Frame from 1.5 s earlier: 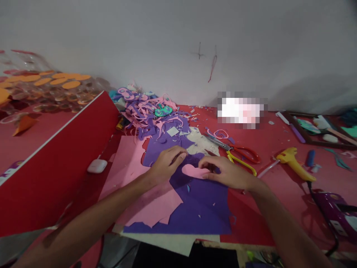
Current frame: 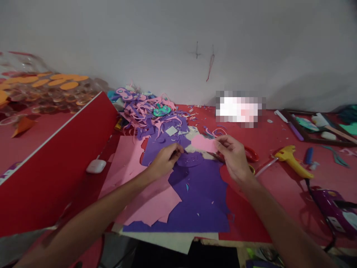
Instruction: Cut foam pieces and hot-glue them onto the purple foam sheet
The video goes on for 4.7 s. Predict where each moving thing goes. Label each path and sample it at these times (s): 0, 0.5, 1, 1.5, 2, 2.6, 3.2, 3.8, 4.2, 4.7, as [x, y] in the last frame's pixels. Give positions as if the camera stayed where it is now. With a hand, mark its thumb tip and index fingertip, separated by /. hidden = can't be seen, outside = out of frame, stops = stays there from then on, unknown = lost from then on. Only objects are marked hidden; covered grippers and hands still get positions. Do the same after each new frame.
pink heart-like foam cutout: [204, 144] [203, 145] [203, 145] [196, 153] [194, 155] [192, 159] [192, 159] [194, 158] stops
left hand: [179, 153]/[183, 154] [186, 152]/[184, 152] [181, 154]/[184, 153] [182, 150]/[185, 143] [190, 162]/[188, 149] [188, 164]/[187, 154] [187, 165]/[186, 155] [195, 177]/[192, 166] stops
right hand: [214, 142]/[215, 143] [214, 142]/[215, 143] [213, 142]/[215, 144] [205, 149]/[206, 149] [202, 151]/[203, 151] [199, 155]/[199, 154] stops

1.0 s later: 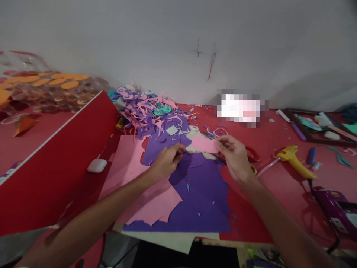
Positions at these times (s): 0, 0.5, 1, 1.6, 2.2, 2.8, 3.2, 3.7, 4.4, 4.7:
pink heart-like foam cutout: [204, 144] [197, 153] [195, 155] [193, 159] stops
left hand: [182, 154]/[185, 153] [183, 150]/[186, 142] [191, 162]/[189, 149] [189, 164]/[188, 154] [187, 164]/[187, 154] [196, 177]/[193, 165] stops
right hand: [214, 142]/[216, 143] [206, 149]/[208, 149] [203, 151]/[204, 151] [200, 154]/[200, 154] [199, 155]/[199, 155] [199, 155]/[198, 154] [198, 155]/[198, 155] [200, 155]/[198, 156] [198, 160]/[195, 160] [198, 160]/[195, 160]

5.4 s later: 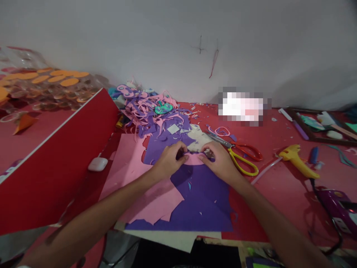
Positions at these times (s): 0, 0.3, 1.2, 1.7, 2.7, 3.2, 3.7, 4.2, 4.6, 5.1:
pink heart-like foam cutout: [194, 159] [196, 153] [195, 154] [195, 154] [196, 150] [196, 151] [197, 154] [196, 156] stops
purple heart-like foam cutout: [194, 153] [196, 148] [195, 150] [195, 150] [196, 145] [196, 146] [197, 151] [197, 157] [197, 161] [197, 160]
left hand: [188, 155]/[186, 153] [190, 150]/[189, 149] [190, 154]/[189, 154] [186, 147]/[186, 151] [189, 150]/[181, 156] [191, 152]/[188, 154] [192, 156]/[192, 154] [194, 156]/[193, 157] [191, 158]/[191, 156] [187, 157]/[187, 161]
right hand: [199, 155]/[201, 153] [199, 154]/[202, 155] [199, 152]/[202, 158] [200, 152]/[203, 157] [202, 149]/[206, 155] [199, 153]/[200, 153] [197, 156]/[197, 153] [197, 157]/[197, 156] [199, 160]/[198, 162] [202, 160]/[199, 162]

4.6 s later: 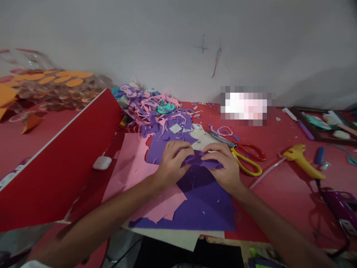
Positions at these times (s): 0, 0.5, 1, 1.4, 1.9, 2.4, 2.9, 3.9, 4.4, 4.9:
pink heart-like foam cutout: [199, 156] [200, 157] [201, 158] [200, 153] [200, 149] [200, 149] [199, 154] [194, 156] [194, 156] [192, 159]
purple heart-like foam cutout: [200, 160] [200, 159] [201, 160] [200, 148] [200, 145] [200, 145] [199, 151] [195, 162] [195, 162] [193, 165]
left hand: [194, 157]/[194, 155] [190, 156]/[189, 160] [195, 158]/[197, 156] [191, 150]/[191, 145] [189, 148]/[188, 144] [191, 147]/[190, 142] [194, 152]/[192, 153] [176, 139]/[174, 141] [164, 138]/[166, 136] [164, 138]/[166, 138]
right hand: [202, 159]/[201, 161] [205, 159]/[202, 161] [201, 159]/[199, 158] [207, 151]/[207, 147] [205, 149]/[204, 152] [205, 149]/[206, 151] [203, 153]/[203, 154] [209, 149]/[209, 155] [210, 148]/[208, 149] [201, 154]/[197, 148]

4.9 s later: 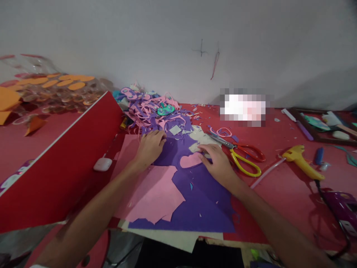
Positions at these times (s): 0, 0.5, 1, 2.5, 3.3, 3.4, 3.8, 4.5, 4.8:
small purple foam piece: hidden [189, 152] [193, 156] [195, 156] [194, 157] [195, 158] [195, 157] [195, 159] [194, 155]
left hand: [164, 139]/[166, 140] [188, 152]/[188, 152] [191, 158]/[191, 158] [191, 158]/[194, 158] [188, 156]/[192, 156] [189, 157]/[193, 156] [189, 157]/[193, 157] [190, 158]/[195, 157] [187, 154]/[191, 157]
right hand: [200, 155]/[197, 149] [198, 157]/[195, 150] [196, 158]/[194, 156] [196, 158]/[194, 154] [198, 158]/[195, 156] [199, 158]/[195, 155] [199, 158]/[195, 157] [197, 158]/[196, 156] [198, 155]/[198, 154]

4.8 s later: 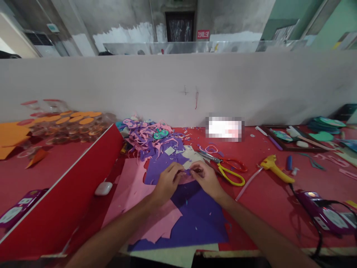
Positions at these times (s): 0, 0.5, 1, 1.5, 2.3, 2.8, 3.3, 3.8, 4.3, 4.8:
yellow hot glue gun: [271, 165] [271, 165] [271, 165] [271, 165] [271, 165] [271, 165] [271, 164] [272, 164] [299, 149] [246, 148]
small purple foam piece: [188, 171] [187, 172] [187, 172] [186, 173] [179, 170] [183, 170] hidden hidden hidden hidden
left hand: [181, 171]/[185, 173] [165, 159]/[172, 159] [165, 161]/[169, 156] [184, 174]/[187, 168] [175, 165]/[177, 169] [178, 168]/[180, 171] [174, 167]/[176, 169] stops
right hand: [191, 171]/[191, 170] [199, 162]/[200, 161] [203, 160]/[204, 160] [190, 173]/[188, 172] [198, 165]/[194, 163] [196, 169]/[193, 168] [261, 159]/[263, 160] [272, 169]/[275, 162] [288, 151]/[283, 158] [237, 151]/[236, 161]

